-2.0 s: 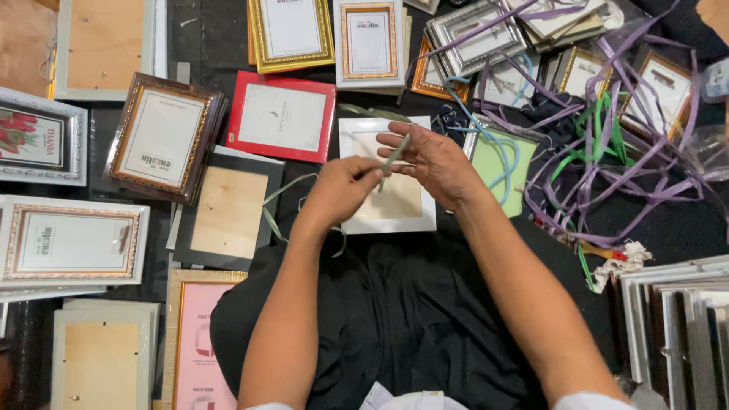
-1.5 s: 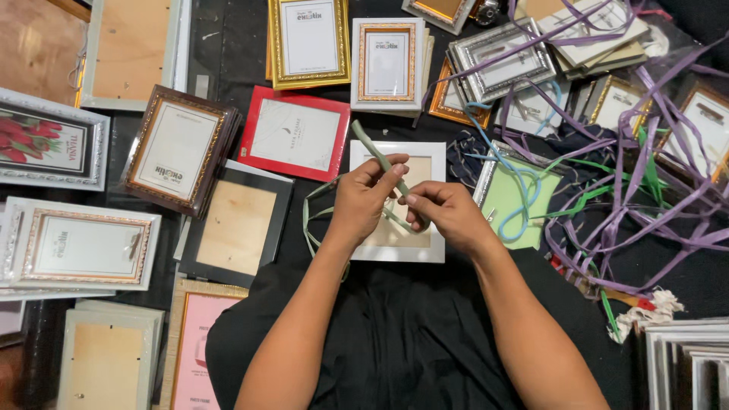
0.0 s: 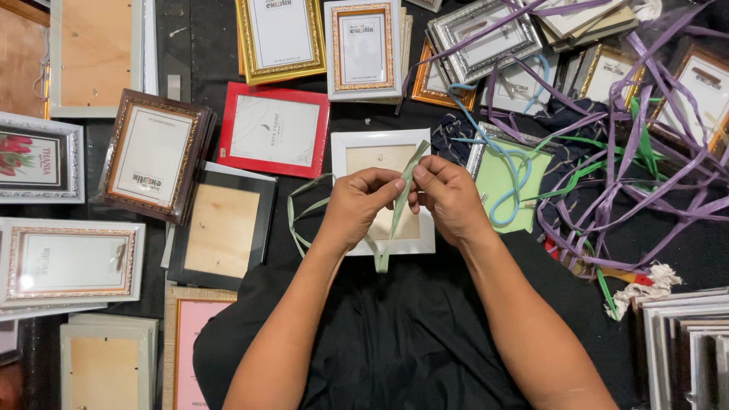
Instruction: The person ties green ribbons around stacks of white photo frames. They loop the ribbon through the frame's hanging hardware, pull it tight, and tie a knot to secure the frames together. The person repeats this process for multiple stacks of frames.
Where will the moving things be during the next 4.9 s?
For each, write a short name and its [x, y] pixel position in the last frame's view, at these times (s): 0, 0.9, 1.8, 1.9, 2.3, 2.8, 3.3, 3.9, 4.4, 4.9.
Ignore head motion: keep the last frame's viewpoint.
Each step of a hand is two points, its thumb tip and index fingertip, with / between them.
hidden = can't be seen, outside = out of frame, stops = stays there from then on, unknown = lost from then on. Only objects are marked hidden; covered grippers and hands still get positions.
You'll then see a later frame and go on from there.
pale green ribbon: [406, 184] [398, 186] [401, 186] [402, 186] [400, 187] [398, 188] [399, 191] [381, 177] [407, 228] [432, 278]
left hand: [402, 183]/[404, 176] [394, 175]/[388, 175] [402, 192]/[395, 189] [401, 190]/[396, 191] [397, 183]/[390, 180] [398, 185]/[395, 186] [399, 185]/[397, 184] [297, 137]/[297, 146] unknown
right hand: [415, 167]/[410, 175] [400, 187]/[403, 183] [411, 170]/[409, 173] [410, 169]/[409, 170] [402, 194]/[404, 187] [401, 179]/[404, 178] [402, 183]/[406, 181] [475, 139]/[478, 149] unknown

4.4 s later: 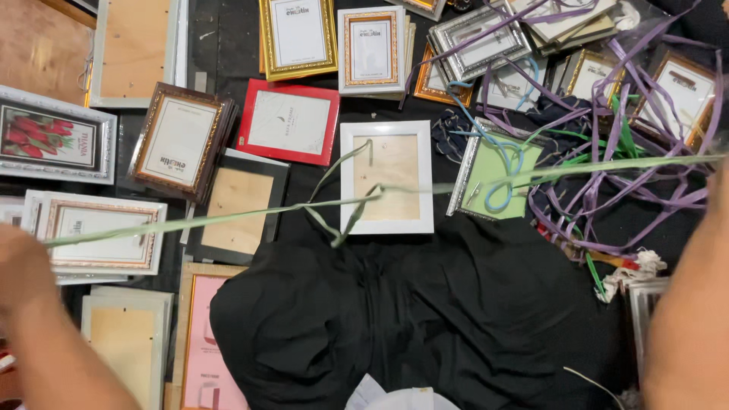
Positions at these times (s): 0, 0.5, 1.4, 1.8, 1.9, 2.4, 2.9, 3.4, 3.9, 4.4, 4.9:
pale green ribbon: [412, 191] [435, 231] [394, 148] [379, 115] [382, 119] [417, 133] [486, 151] [488, 164] [559, 168] [536, 168] [514, 168]
pale green ribbon: hidden [266, 298] [239, 239] [230, 235] [230, 235] [230, 235] [230, 235] [261, 176] [251, 144] [328, 128] [340, 125]

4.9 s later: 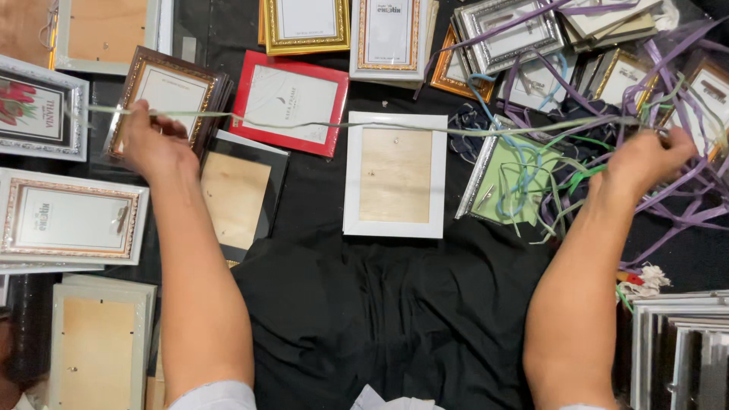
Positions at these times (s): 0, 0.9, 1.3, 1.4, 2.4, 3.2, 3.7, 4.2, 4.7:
pale green ribbon: [535, 182] [535, 182] [535, 182] [535, 182] [535, 182] [412, 125] [390, 133] [407, 163] [422, 112]
pale green ribbon: [353, 124] [478, 124] [459, 114] [456, 114] [245, 66] [280, 90] stops
left hand: [144, 100]/[147, 98] [343, 115]/[346, 124] [412, 155]/[378, 131] [445, 180]/[429, 148] [217, 98]/[141, 69] [348, 147]/[344, 152] [261, 125]/[248, 144] [405, 160]/[403, 165] [307, 111]/[310, 136]
right hand: [642, 147]/[679, 128] [487, 130]/[485, 135] [466, 129]/[460, 126] [459, 128]/[451, 123] [541, 148]/[561, 118] [502, 121]/[499, 117] [715, 141]/[683, 144] [420, 158]/[416, 155] [568, 112]/[564, 126]

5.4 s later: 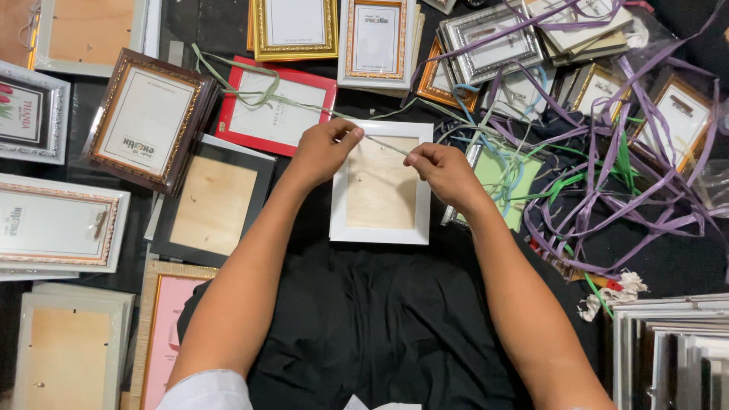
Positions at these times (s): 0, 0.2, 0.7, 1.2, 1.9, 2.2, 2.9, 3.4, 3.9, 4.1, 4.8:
stack of white photo frames: [382, 182] [382, 182] [384, 180] [399, 182] [426, 200] [426, 200] [396, 177] [396, 172] [399, 157] [388, 177] [391, 190]
pale green ribbon: [387, 145] [431, 140] [438, 147] [466, 134] [488, 148] [480, 148] [501, 143] [495, 156] [500, 164] stops
left hand: [359, 130]/[355, 129] [352, 136]/[328, 151] [363, 141]/[332, 165] [384, 149]/[360, 160] [405, 197]/[385, 172] [407, 199]/[389, 166] [373, 147]/[356, 151] [375, 147]/[351, 169] [378, 181]/[342, 142] [363, 208]/[332, 153] [358, 232]/[349, 175]
right hand: [414, 153]/[408, 159] [435, 146]/[429, 152] [439, 147]/[430, 156] [471, 132]/[463, 137] [424, 163]/[414, 158] [435, 156]/[427, 156] [473, 116]/[435, 150] [416, 154]/[421, 161] [421, 184]/[430, 148] [412, 211]/[422, 176] [409, 218]/[418, 178]

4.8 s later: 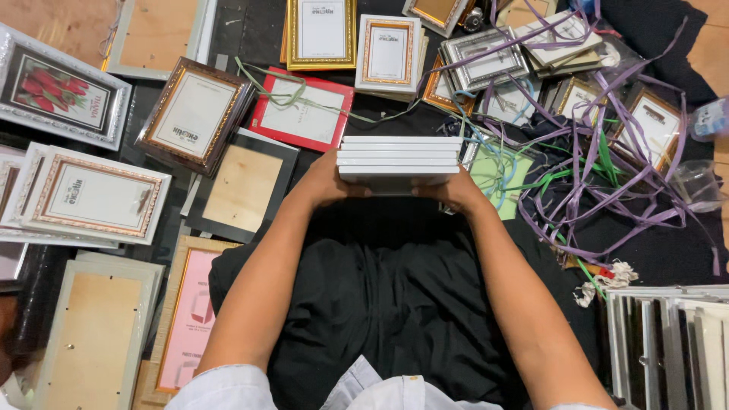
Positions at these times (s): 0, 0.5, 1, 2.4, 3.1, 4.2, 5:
stack of white photo frames: [399, 164] [398, 165] [398, 162] [400, 156] [396, 162] [392, 180] [392, 180]
pale green ribbon: [496, 154] [496, 154] [319, 168] [489, 158] [497, 162] [444, 180] [397, 205]
left hand: [370, 195]/[363, 152] [370, 196]/[358, 154] [313, 183]/[292, 184] [367, 205]/[342, 151] [369, 176]/[352, 175] [342, 175]/[328, 174] [382, 170]/[390, 165]
right hand: [413, 198]/[421, 166] [411, 199]/[421, 168] [413, 195]/[423, 157] [413, 190]/[420, 159] [419, 180]/[425, 156] [446, 181]/[456, 191] [406, 176]/[398, 165]

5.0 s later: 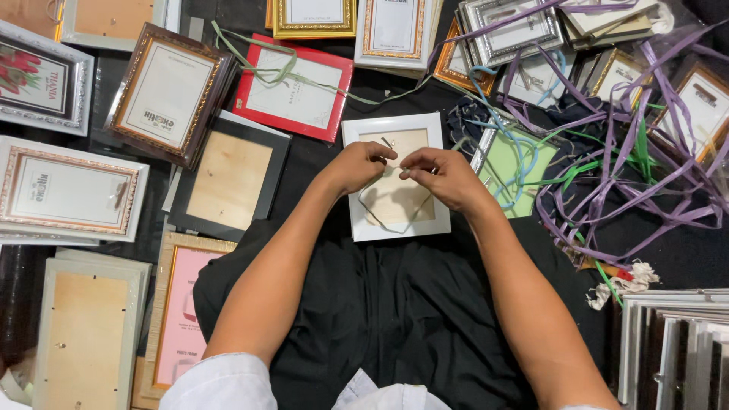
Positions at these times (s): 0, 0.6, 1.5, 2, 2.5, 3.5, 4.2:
pale green ribbon: [401, 205] [401, 200] [385, 181] [387, 171] [368, 167] [389, 166] [390, 170]
left hand: [385, 165]/[394, 157] [385, 171]/[401, 147] [377, 165]/[376, 159] [381, 189]/[376, 178] [310, 134]/[301, 128] [384, 180]/[386, 159] [388, 185]/[380, 189]
right hand: [412, 176]/[403, 163] [392, 174]/[393, 146] [395, 169]/[393, 168] [395, 167]/[393, 167] [395, 170]/[393, 171] [396, 168]/[398, 170] [395, 165]/[395, 166]

